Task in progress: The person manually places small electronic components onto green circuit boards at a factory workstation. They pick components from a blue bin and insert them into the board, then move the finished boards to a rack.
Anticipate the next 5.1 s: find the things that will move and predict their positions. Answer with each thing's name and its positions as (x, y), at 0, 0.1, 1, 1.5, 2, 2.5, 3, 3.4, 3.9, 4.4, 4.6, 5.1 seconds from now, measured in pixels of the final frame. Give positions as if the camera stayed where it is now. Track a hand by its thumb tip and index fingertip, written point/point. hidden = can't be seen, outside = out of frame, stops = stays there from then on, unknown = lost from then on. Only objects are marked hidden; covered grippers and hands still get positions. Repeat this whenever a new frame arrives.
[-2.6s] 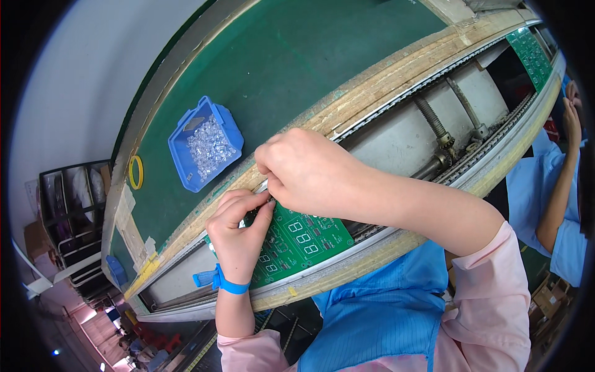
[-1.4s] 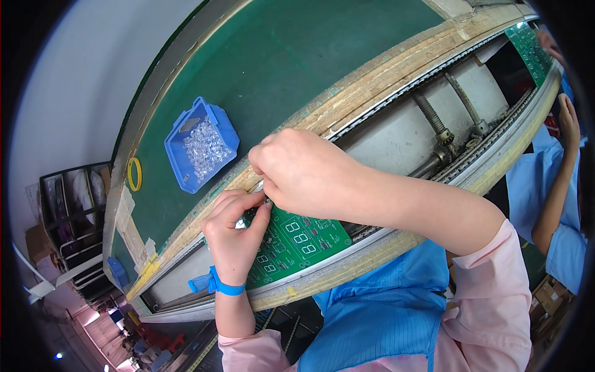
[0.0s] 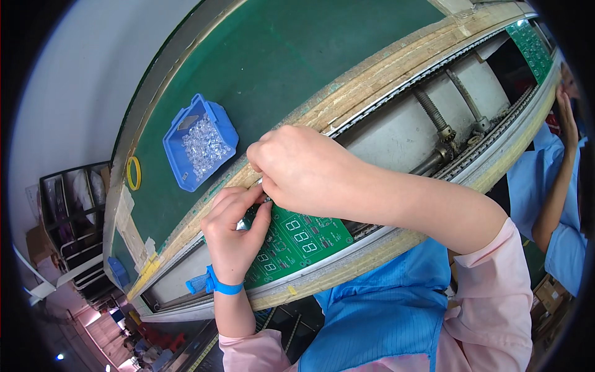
left hand: (264, 204)/(262, 187) (262, 205)/(261, 189) (264, 208)/(257, 187) (219, 179)/(215, 161) (232, 188)/(211, 157) (285, 212)/(227, 141) (211, 145)/(206, 133) (203, 142)/(200, 137) (284, 202)/(281, 185) (285, 196)/(286, 182) (284, 194)/(286, 182) (272, 190)/(274, 181)
right hand: (274, 174)/(275, 170) (273, 174)/(274, 170) (266, 166)/(265, 164) (270, 181)/(263, 174) (273, 186)/(266, 183) (328, 191)/(315, 185) (355, 176)/(345, 170) (357, 156)/(345, 153) (354, 157)/(341, 154) (359, 162)/(340, 155) (356, 170)/(346, 164) (262, 137)/(262, 128)

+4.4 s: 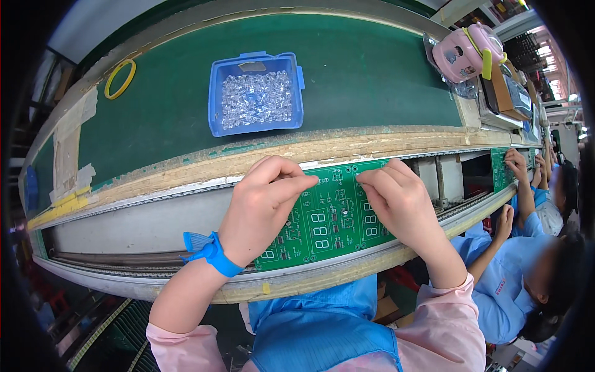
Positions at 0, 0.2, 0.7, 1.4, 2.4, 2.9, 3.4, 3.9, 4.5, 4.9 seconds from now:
left hand: (300, 190)/(313, 179) (301, 189)/(313, 179) (291, 179)/(299, 173) (284, 182)/(291, 177) (299, 182)/(303, 164) (302, 182)/(312, 163) (301, 182)/(313, 158) (305, 185)/(318, 159) (262, 134)/(248, 121) (262, 133)/(250, 120)
right hand: (371, 190)/(366, 179) (368, 195)/(367, 187) (341, 132)/(350, 126) (268, 93)/(268, 92) (330, 167)/(326, 160) (333, 171)/(326, 165) (332, 170)/(326, 163) (332, 171)/(325, 164) (336, 175)/(332, 171) (338, 177)/(332, 172)

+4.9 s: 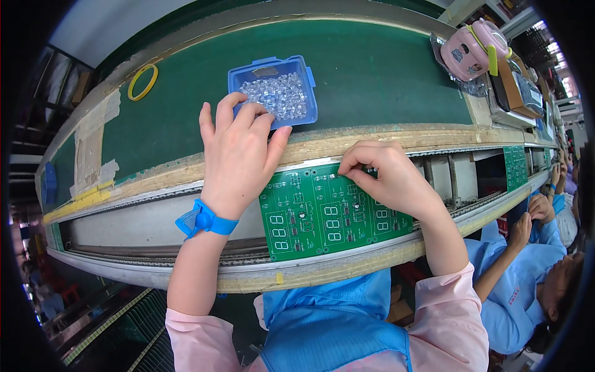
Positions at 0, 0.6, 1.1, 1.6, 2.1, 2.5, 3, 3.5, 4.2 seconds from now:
left hand: (279, 131)/(268, 120) (264, 132)/(275, 116) (299, 177)/(309, 165) (300, 173)/(308, 160) (297, 172)/(303, 162) (296, 177)/(302, 169) (293, 176)/(298, 169) (300, 181)/(305, 174) (305, 185)/(309, 177)
right hand: (351, 173)/(345, 168) (350, 169)/(357, 165) (352, 169)/(360, 168) (349, 174)/(348, 173) (345, 159)/(342, 147) (273, 100)/(273, 95) (260, 105)/(264, 99) (346, 140)/(344, 136) (354, 158)/(351, 151)

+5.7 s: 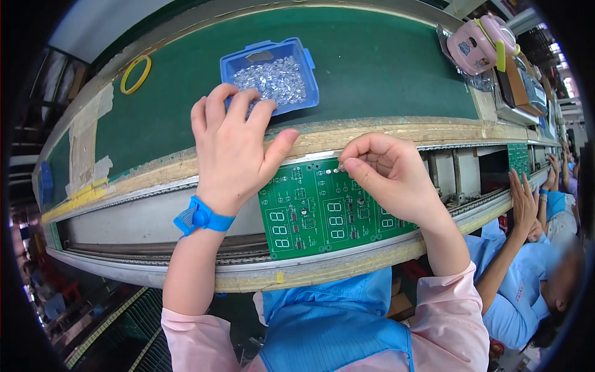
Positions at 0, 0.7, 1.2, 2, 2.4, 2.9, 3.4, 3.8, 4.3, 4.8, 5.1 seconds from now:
green circuit board: (338, 205) (338, 205) (344, 203) (460, 162) (527, 183) stops
green circuit board: hidden hidden hidden hidden hidden (139, 312) (162, 313) (172, 293) (199, 207) (209, 198) (207, 204)
left hand: (284, 130)/(265, 108) (297, 140)/(273, 119) (281, 138)/(279, 112) (197, 225)/(164, 200) (164, 289)/(141, 290) (155, 317)/(147, 315) (183, 326)/(177, 333) (227, 318)/(225, 319) (143, 311)/(124, 312) (151, 308)/(134, 307) (158, 319)/(140, 314)
right hand: (344, 165)/(339, 161) (348, 171)/(336, 159) (312, 268)/(314, 261) (411, 188)/(410, 178) (326, 122)/(325, 116) (306, 66)/(302, 58) (215, 299)/(199, 281) (216, 278)/(204, 255) (238, 180)/(230, 176) (246, 171)/(241, 170) (242, 175)/(232, 176)

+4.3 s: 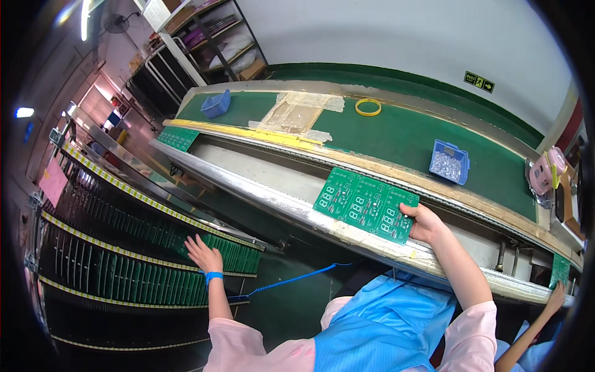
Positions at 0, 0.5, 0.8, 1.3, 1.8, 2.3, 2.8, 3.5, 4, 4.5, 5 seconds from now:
green circuit board: (365, 205) (370, 206) (369, 207) (365, 203) (361, 199) (242, 161) stops
green circuit board: hidden (193, 244) (197, 248) (198, 250) (206, 254) (252, 251) (382, 219) (394, 209) (353, 195) (311, 179) (311, 179)
green circuit board: hidden hidden hidden hidden hidden hidden hidden (199, 248) (210, 254) (267, 263) (389, 218)
left hand: (212, 250)/(196, 235) (214, 257)/(202, 242) (212, 268)/(203, 250) (206, 267)/(198, 266) (213, 268)/(212, 265) (287, 282)/(271, 257) (260, 250)/(267, 242) (193, 250)/(210, 250) (217, 268)/(218, 268) (303, 296)/(293, 271) (227, 252)/(244, 253)
right hand: (400, 203)/(392, 201) (402, 203)/(396, 203) (400, 203)/(391, 203) (398, 199)/(392, 197) (389, 198)/(390, 207) (349, 211)/(346, 202) (409, 218)/(402, 214) (419, 213)/(413, 210) (378, 202)/(383, 213) (357, 253)/(351, 224) (428, 216)/(422, 211)

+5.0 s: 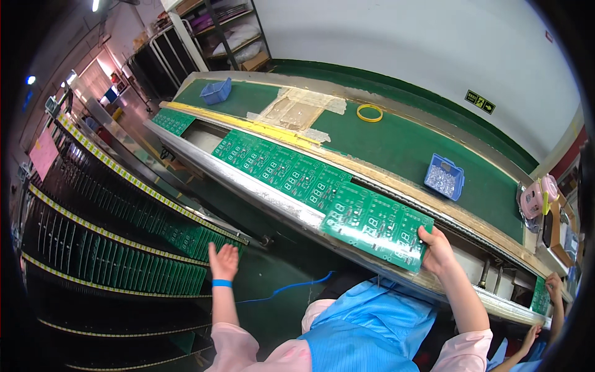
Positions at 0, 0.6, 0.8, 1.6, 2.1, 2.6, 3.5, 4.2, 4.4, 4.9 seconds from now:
green circuit board: (377, 225) (380, 216) (367, 211) (284, 168) stops
green circuit board: hidden (187, 240) (192, 247) (301, 246) (400, 227) (401, 227) (361, 204) stops
green circuit board: hidden hidden hidden hidden (188, 240) (188, 242) (276, 243) (441, 247) (429, 248) (441, 243)
left hand: (209, 243)/(226, 246) (184, 247)/(199, 251) (199, 258)/(199, 257) (336, 297)/(331, 268) (188, 246)/(206, 252) (189, 252)/(200, 256) (296, 300)/(288, 262) (412, 263)/(421, 247) (403, 263)/(406, 248) (434, 184)/(438, 175)
right hand: (416, 227)/(411, 222) (419, 218)/(413, 216) (407, 215)/(407, 219) (360, 265)/(352, 243) (433, 232)/(428, 228) (436, 231)/(429, 228) (415, 215)/(407, 218) (471, 245)/(464, 243) (465, 245)/(458, 245) (471, 205)/(473, 202)

